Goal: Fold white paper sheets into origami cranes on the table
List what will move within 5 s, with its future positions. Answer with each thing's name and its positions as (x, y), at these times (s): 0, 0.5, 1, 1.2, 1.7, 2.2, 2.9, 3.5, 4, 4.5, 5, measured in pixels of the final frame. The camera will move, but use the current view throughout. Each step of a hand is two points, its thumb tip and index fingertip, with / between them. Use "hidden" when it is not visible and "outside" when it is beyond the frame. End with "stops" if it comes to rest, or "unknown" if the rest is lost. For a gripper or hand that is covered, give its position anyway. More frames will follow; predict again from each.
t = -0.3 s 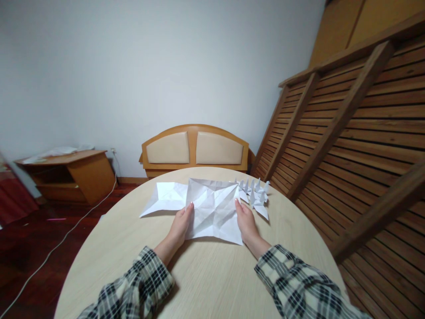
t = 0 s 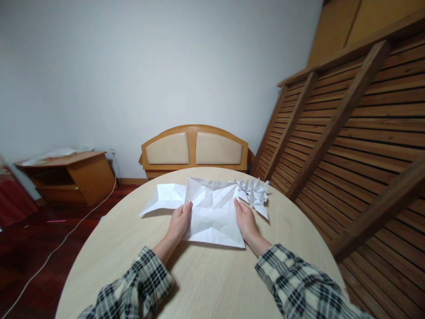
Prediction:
creased white paper sheet: (213, 213) (197, 202) (169, 201) stops
white origami crane paper: (259, 206) (259, 206) (259, 206) (259, 206) (256, 199) (231, 190) (208, 210) (207, 218) (202, 215) (199, 221) (204, 227)
left hand: (194, 201)/(196, 211) (170, 190)/(172, 198) (142, 203)/(131, 194) (147, 197)/(143, 187) (201, 222)/(210, 216) (203, 222)/(211, 219) (200, 211)/(193, 204) (206, 213)/(207, 220) (197, 209)/(199, 214) (198, 211)/(200, 220) (204, 214)/(206, 219)
right hand: (234, 198)/(232, 209) (232, 199)/(232, 212) (230, 201)/(230, 211) (231, 205)/(230, 200) (261, 204)/(253, 200) (241, 194)/(237, 193) (211, 216)/(212, 217) (207, 221)/(206, 222) (217, 211)/(219, 216) (213, 218)/(207, 215) (209, 221)/(207, 220)

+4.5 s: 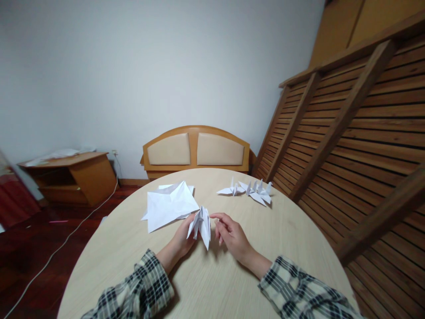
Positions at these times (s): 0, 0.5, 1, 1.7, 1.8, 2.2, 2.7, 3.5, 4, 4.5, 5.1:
white origami crane paper: (201, 224) (207, 230) (208, 232) (213, 236) (213, 235) (218, 225) (219, 220) (217, 214) (207, 216) (217, 216) (217, 213)
left hand: (200, 213)/(202, 222) (206, 217)/(208, 222) (206, 216)/(205, 224) (212, 223)/(207, 232) (212, 223)/(208, 231) (205, 219)/(205, 214) (211, 229)/(207, 222) (203, 216)/(200, 221) (196, 210)/(193, 213) (201, 214)/(200, 216) (199, 212)/(197, 214)
right hand: (215, 221)/(209, 218) (212, 224)/(209, 223) (216, 230)/(210, 219) (218, 226)/(211, 225) (218, 223)/(213, 225) (223, 220)/(220, 217) (223, 220)/(221, 216) (225, 215)/(224, 208) (223, 212)/(218, 209) (225, 208)/(227, 215) (227, 209)/(228, 212)

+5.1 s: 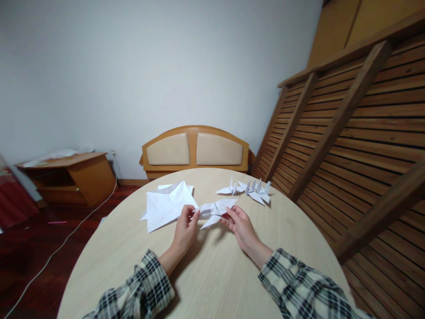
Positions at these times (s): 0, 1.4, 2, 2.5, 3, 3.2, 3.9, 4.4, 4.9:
white origami crane paper: (216, 212) (205, 223) (208, 219) (207, 223) (211, 219) (213, 226) (213, 225) (207, 221) (208, 219)
left hand: (198, 211)/(196, 213) (193, 204)/(187, 205) (191, 206)/(189, 208) (199, 210)/(196, 213) (215, 226)/(211, 229) (224, 241)/(219, 243) (212, 220)/(209, 230) (206, 217)/(202, 227) (209, 220)/(204, 232)
right hand: (226, 207)/(227, 210) (212, 230)/(209, 226) (212, 221)/(213, 219) (211, 229)/(214, 225) (212, 221)/(214, 213) (213, 218)/(218, 218) (214, 217)/(215, 218) (214, 226)/(208, 221) (215, 221)/(211, 216)

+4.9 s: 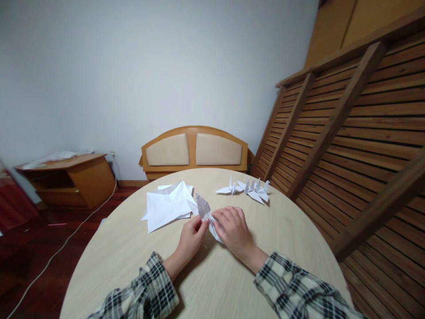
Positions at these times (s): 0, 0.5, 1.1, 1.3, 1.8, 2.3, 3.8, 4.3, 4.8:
left hand: (208, 219)/(204, 231) (205, 216)/(204, 226) (208, 220)/(204, 212) (207, 220)/(206, 209) (201, 216)/(206, 212) (199, 211)/(203, 214) (211, 225)/(208, 210) (204, 225)/(212, 214) (207, 219)/(203, 227)
right hand: (215, 220)/(211, 216) (216, 216)/(213, 217) (214, 217)/(214, 219) (215, 215)/(214, 218) (215, 217)/(214, 218) (213, 219)/(213, 222) (217, 215)/(220, 222) (217, 216)/(221, 223) (220, 215)/(220, 212)

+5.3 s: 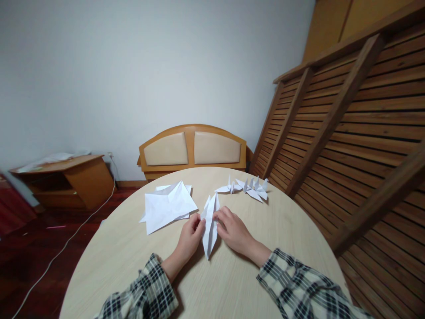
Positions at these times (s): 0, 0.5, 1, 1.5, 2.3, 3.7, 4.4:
left hand: (205, 219)/(204, 227) (201, 216)/(200, 224) (198, 213)/(199, 221) (195, 210)/(200, 215) (200, 213)/(201, 215) (202, 215)/(202, 217) (209, 224)/(206, 211)
right hand: (218, 224)/(212, 221) (216, 216)/(221, 216) (212, 218)/(213, 219) (216, 214)/(216, 212) (216, 223)/(210, 220) (219, 216)/(215, 219) (220, 211)/(218, 216)

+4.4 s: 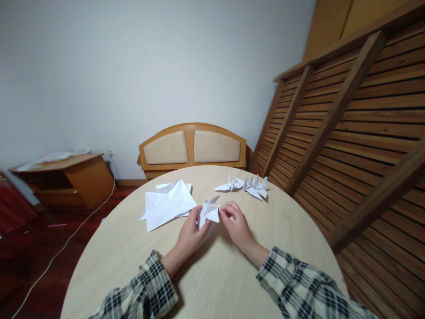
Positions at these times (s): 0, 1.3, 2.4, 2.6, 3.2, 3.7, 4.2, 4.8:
white origami crane paper: (209, 214) (202, 220) (204, 210) (209, 208) (203, 210) (206, 210) (207, 210) (208, 219)
left hand: (209, 222)/(206, 209) (192, 207)/(191, 209) (196, 211)/(195, 209) (195, 210)/(194, 213) (187, 204)/(187, 210) (190, 207)/(189, 213) (185, 198)/(186, 211) (185, 202)/(180, 197)
right hand: (220, 208)/(217, 214) (220, 213)/(215, 209) (222, 207)/(222, 211) (229, 206)/(237, 211) (215, 215)/(222, 200) (224, 210)/(222, 207) (230, 197)/(227, 208) (228, 200)/(231, 210)

